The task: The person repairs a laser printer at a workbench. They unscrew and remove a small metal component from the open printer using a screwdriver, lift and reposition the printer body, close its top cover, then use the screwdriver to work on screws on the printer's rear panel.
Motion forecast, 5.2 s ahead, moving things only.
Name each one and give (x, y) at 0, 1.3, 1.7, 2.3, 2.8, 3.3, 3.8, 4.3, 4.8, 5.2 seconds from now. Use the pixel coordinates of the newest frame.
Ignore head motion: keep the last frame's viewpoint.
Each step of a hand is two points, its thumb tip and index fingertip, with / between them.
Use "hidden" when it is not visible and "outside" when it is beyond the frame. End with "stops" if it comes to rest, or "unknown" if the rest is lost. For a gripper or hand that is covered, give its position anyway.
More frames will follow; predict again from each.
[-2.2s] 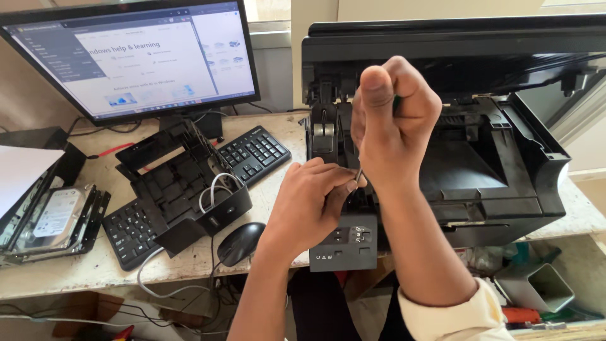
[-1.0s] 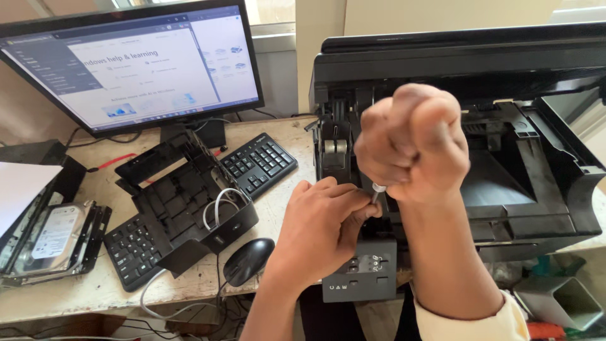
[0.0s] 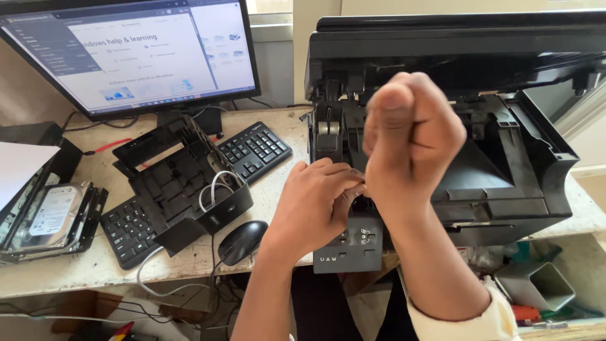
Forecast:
black laser printer: (450, 156) (450, 156) (450, 156) (450, 156) (450, 156) (450, 156) (450, 156) (450, 156) (431, 156) (435, 153)
green-handled screwdriver: hidden (395, 161) (599, 225) hidden hidden hidden hidden hidden (472, 293) (485, 243)
left hand: (352, 193)/(362, 189) (360, 208)/(343, 177) (322, 234)/(322, 239) (319, 235)/(303, 241) (318, 236)/(307, 226) (308, 248)/(309, 237) (320, 239)/(314, 250) (318, 247)/(313, 265) (281, 116)/(293, 104) (293, 118)/(300, 109)
right hand: (391, 88)/(372, 128) (467, 88)/(432, 134) outside/(595, 235) (588, 230)/(572, 240) (572, 232)/(563, 242) (464, 262)/(480, 259) (449, 237)/(458, 240) (449, 236)/(459, 241) (442, 269)/(489, 232) (423, 245)/(478, 206)

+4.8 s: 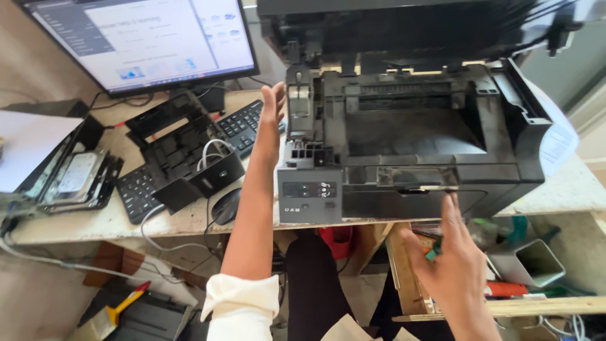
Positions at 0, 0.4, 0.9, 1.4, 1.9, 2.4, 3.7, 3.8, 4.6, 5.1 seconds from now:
black laser printer: (413, 128) (411, 122) (398, 121) (391, 138) (401, 141) (401, 141) (401, 141) (401, 141) (401, 141) (395, 146)
green-handled screwdriver: (433, 253) (453, 209) (476, 162) (479, 196) (482, 229) (464, 246) (472, 240) (471, 238) hidden hidden
left hand: (262, 87)/(282, 80) (275, 89)/(290, 85) (299, 132)/(292, 112) (352, 184)/(308, 149) (406, 222)/(408, 218) (409, 196)/(412, 194) (397, 209)/(382, 207) (389, 214)/(373, 212) (373, 203)/(364, 204) (363, 198)/(352, 196)
right hand: (407, 230)/(454, 196) (392, 209)/(447, 172) (446, 157)/(470, 144) (468, 133)/(462, 118) (482, 233)/(473, 218) (466, 246)/(453, 240) (470, 245)/(463, 230) (466, 247)/(461, 230) (436, 251)/(426, 221) (405, 239)/(398, 236)

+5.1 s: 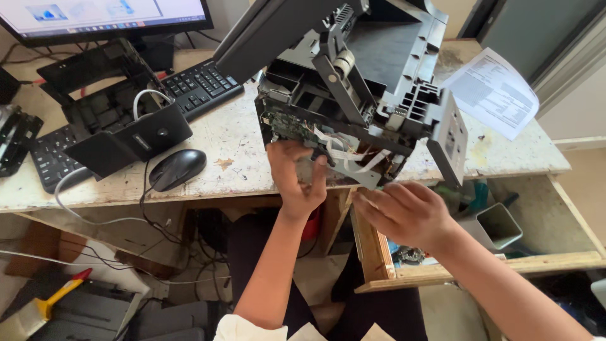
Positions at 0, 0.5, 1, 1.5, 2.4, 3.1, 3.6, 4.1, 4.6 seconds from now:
black laser printer: (355, 83) (354, 86) (357, 78) (351, 78) (367, 80) (363, 89) stops
black plastic printer side cover: (114, 106) (114, 106) (114, 106) (114, 106) (114, 106) (103, 105) (60, 77) (161, 112) (137, 136)
light grey cable: (57, 192) (57, 192) (57, 192) (57, 192) (57, 192) (57, 192) (57, 192) (57, 192) (31, 244)
left hand: (322, 154)/(309, 150) (324, 149)/(287, 142) (240, 105)/(267, 101) (216, 105)/(281, 104) (240, 127)/(239, 115) (61, 127)/(57, 122) (34, 142)/(38, 134) (173, 151)/(163, 143) (178, 230)/(150, 211)
right hand: (367, 201)/(359, 197) (361, 175)/(349, 168) (365, 179)/(393, 160) (370, 166)/(407, 146) (389, 159)/(420, 124) (358, 185)/(381, 181) (327, 219)/(336, 219) (242, 185)/(217, 154) (230, 173)/(200, 162)

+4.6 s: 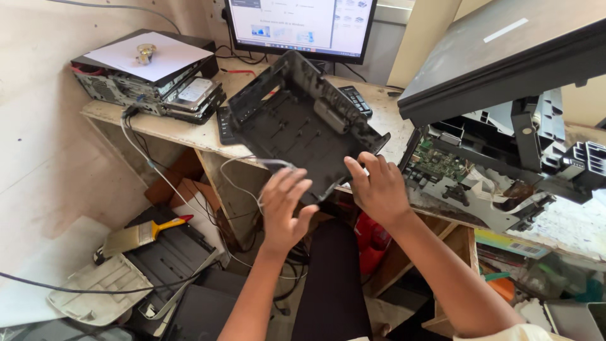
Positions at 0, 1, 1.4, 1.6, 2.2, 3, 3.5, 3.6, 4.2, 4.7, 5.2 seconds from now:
black plastic printer side cover: (303, 125) (310, 184) (330, 205) (370, 216) (434, 216) (461, 229) (464, 225) (463, 225) (454, 239) (430, 247) (424, 244)
light grey cable: (225, 170) (197, 82) (252, 137) hidden hidden hidden hidden hidden hidden hidden hidden
wooden desk drawer: (540, 298) (540, 298) (540, 298) (540, 298) (540, 298) (540, 298) (540, 298) (540, 298) (540, 298) (540, 298) (602, 328)
left hand: (314, 199)/(302, 178) (167, 60)/(148, 49) (256, 74)/(266, 65) (256, 160)/(306, 133) (380, 191)/(382, 150) (420, 213)/(400, 156) (425, 219)/(402, 157) (423, 218)/(400, 157) (413, 228)/(392, 166) (383, 225)/(372, 170) (383, 224)/(373, 173)
right hand: (358, 175)/(349, 156) (360, 232)/(387, 188) (390, 260)/(422, 190) (450, 287)/(491, 223) (509, 276)/(545, 227) (548, 269)/(547, 229) (549, 263)/(539, 220) (543, 262)/(539, 216) (533, 273)/(529, 231) (478, 304)/(522, 264) (553, 321)/(536, 292)

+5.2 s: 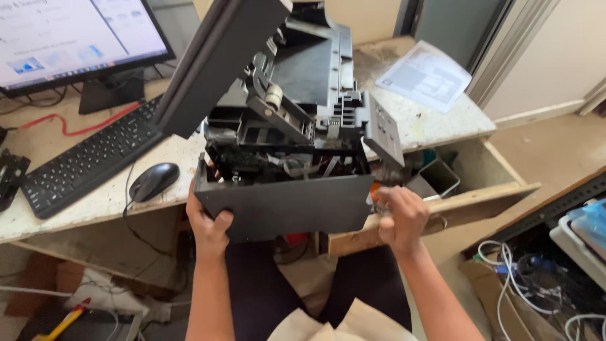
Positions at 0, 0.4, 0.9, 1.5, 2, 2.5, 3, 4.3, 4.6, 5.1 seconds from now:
black plastic printer side cover: (284, 207) (283, 206) (276, 217) (290, 208) (300, 208) (318, 197) (333, 201) (305, 205) (314, 198) (311, 208)
wooden desk drawer: (431, 194) (439, 174) (425, 141) stops
left hand: (228, 215)/(211, 167) (225, 215)/(212, 175) (224, 223)/(205, 182) (232, 216)/(216, 169) (237, 218)/(213, 178) (246, 219)/(222, 175) (262, 221)/(228, 184) (255, 216)/(224, 162) (249, 210)/(220, 158) (243, 210)/(216, 156)
right hand: (383, 217)/(379, 196) (384, 170)/(375, 168) (358, 156)/(360, 145) (346, 215)/(363, 166) (365, 218)/(369, 162) (380, 200)/(376, 174) (389, 207)/(378, 185) (368, 211)/(380, 160) (373, 207)/(375, 176) (378, 209)/(375, 199)

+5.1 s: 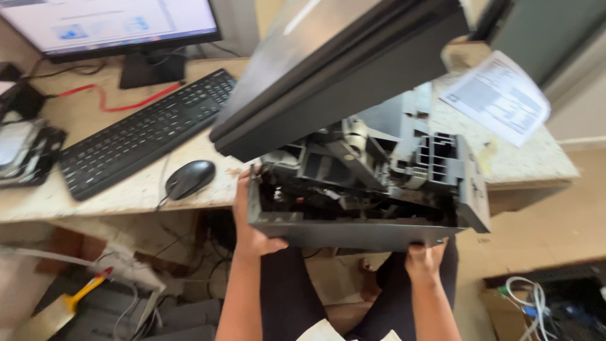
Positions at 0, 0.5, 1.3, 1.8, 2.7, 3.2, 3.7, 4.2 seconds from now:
black laser printer: (360, 147) (355, 142) (337, 129) (335, 129) (341, 127) (331, 179) (319, 175) (325, 171)
black plastic printer side cover: (352, 235) (336, 237) (219, 212) (192, 234) (247, 216) (315, 253) (311, 261) (303, 254)
left hand: (288, 240)/(262, 169) (270, 240)/(271, 217) (161, 175)/(194, 157) (156, 193)/(189, 174) (170, 177)/(210, 159) (228, 249)/(239, 175) (221, 263)/(241, 172) (223, 243)/(242, 169)
right hand: (421, 242)/(417, 227) (413, 252)/(420, 215) (306, 267)/(336, 228) (315, 266)/(348, 223) (313, 274)/(356, 217) (395, 286)/(418, 220) (393, 283)/(398, 225) (383, 291)/(403, 230)

